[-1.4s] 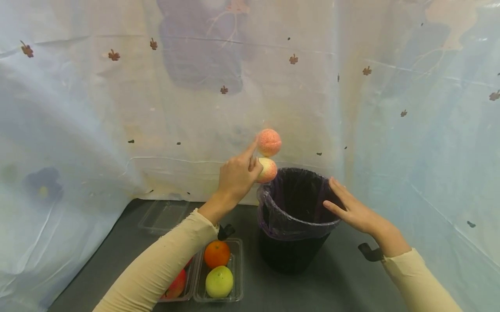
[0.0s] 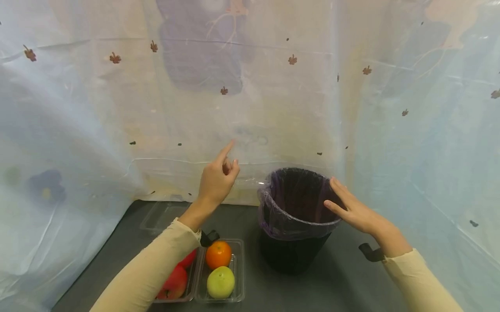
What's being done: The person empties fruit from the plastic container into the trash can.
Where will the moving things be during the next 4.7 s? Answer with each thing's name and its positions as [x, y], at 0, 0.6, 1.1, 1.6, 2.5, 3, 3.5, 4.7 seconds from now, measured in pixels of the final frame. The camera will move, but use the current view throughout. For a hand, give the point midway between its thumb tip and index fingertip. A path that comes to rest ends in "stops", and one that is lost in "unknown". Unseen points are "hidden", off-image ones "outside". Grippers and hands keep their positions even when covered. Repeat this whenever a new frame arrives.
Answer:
small clear plastic container: [251, 165] [239, 173] [228, 187] [217, 199] [211, 216] [209, 219] stops
left hand: [233, 150] [216, 162] [209, 177] [202, 188] [197, 203] [196, 205] stops

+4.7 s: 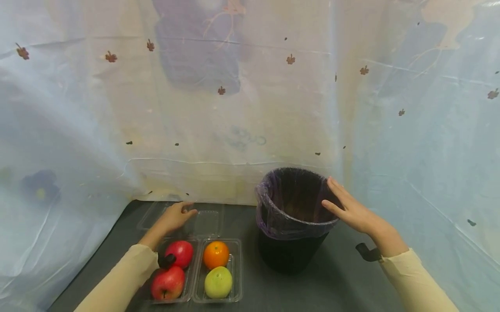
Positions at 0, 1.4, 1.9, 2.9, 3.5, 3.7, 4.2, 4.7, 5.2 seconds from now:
large clear plastic container: [173, 270] [173, 270] [173, 270] [173, 270] [171, 271] [171, 271] [170, 269] [168, 268] [162, 267]
red apple: [180, 254] [180, 254] [180, 254] [180, 254] [179, 255] [179, 255] [179, 254] [176, 253] [170, 251]
left hand: [192, 208] [169, 225] [159, 239] [154, 257] [156, 257] [156, 256] [154, 252] [150, 250] [145, 248]

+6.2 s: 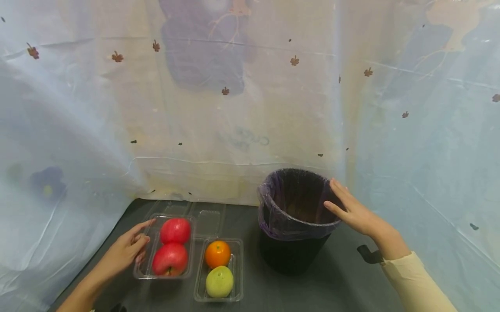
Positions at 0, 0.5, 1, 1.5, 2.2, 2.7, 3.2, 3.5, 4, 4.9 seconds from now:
large clear plastic container: [167, 247] [175, 233] [186, 218] [197, 203] [208, 185] [218, 174] [227, 167] [237, 163] [245, 159] [255, 157]
red apple: [176, 231] [181, 217] [190, 202] [201, 187] [210, 170] [218, 160] [228, 154] [238, 150] [245, 147] [258, 146]
red apple with yellow patch: [170, 260] [179, 245] [190, 228] [202, 214] [213, 195] [222, 183] [234, 177] [243, 172] [251, 170] [259, 170]
left hand: [149, 230] [155, 217] [164, 200] [176, 184] [185, 167] [193, 156] [205, 149] [215, 143] [223, 140] [240, 137]

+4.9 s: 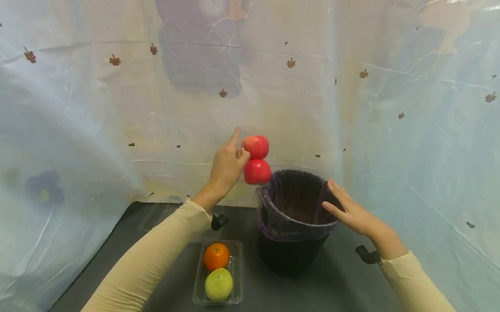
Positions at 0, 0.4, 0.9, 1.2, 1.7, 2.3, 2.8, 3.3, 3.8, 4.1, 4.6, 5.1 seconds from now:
large clear plastic container: [252, 159] [257, 159] [263, 160] [266, 161] [267, 161] [261, 161] [247, 168] [229, 182] [209, 198] [199, 209] [182, 225] [169, 237]
red apple: [255, 147] [262, 147] [269, 148] [275, 150] hidden hidden hidden hidden hidden hidden hidden hidden
red apple with yellow patch: [257, 172] [261, 173] [265, 174] [270, 175] [307, 220] stops
left hand: [238, 138] [245, 138] [256, 140] [260, 143] [259, 145] [242, 146] [223, 153] [206, 165] [185, 181] [175, 191] [160, 208] [150, 219]

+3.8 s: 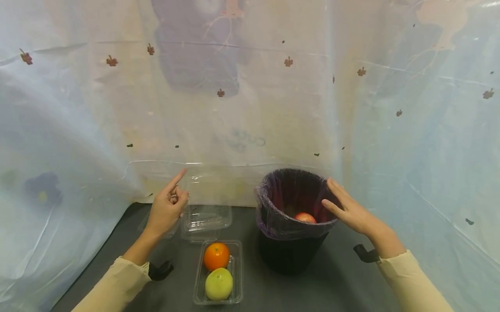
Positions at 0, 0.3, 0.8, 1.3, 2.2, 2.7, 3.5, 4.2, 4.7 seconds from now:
large clear plastic container: [207, 198] [197, 209] [181, 225] [168, 237] [149, 259] [146, 265] [139, 264] stops
left hand: [183, 181] [173, 191] [159, 208] [148, 219] [136, 239] [134, 245] [123, 250] [148, 240] [176, 244]

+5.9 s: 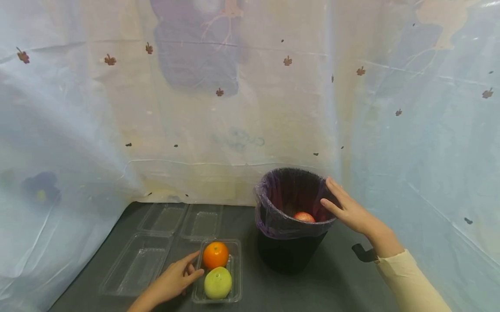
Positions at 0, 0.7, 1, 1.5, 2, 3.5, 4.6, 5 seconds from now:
medium clear plastic container: [217, 271] [218, 271] [218, 271] [219, 272] [218, 268] [208, 215] [214, 177] [218, 168]
orange: [216, 255] [216, 255] [216, 255] [220, 256] [225, 252] [212, 199] [215, 163] [219, 154]
round yellow-green pear: [218, 283] [218, 283] [217, 284] [220, 285] [223, 282] [214, 227] [222, 189] [226, 180]
left hand: [198, 263] [202, 262] [202, 261] [203, 258] [199, 252] [183, 201] [186, 165] [190, 155]

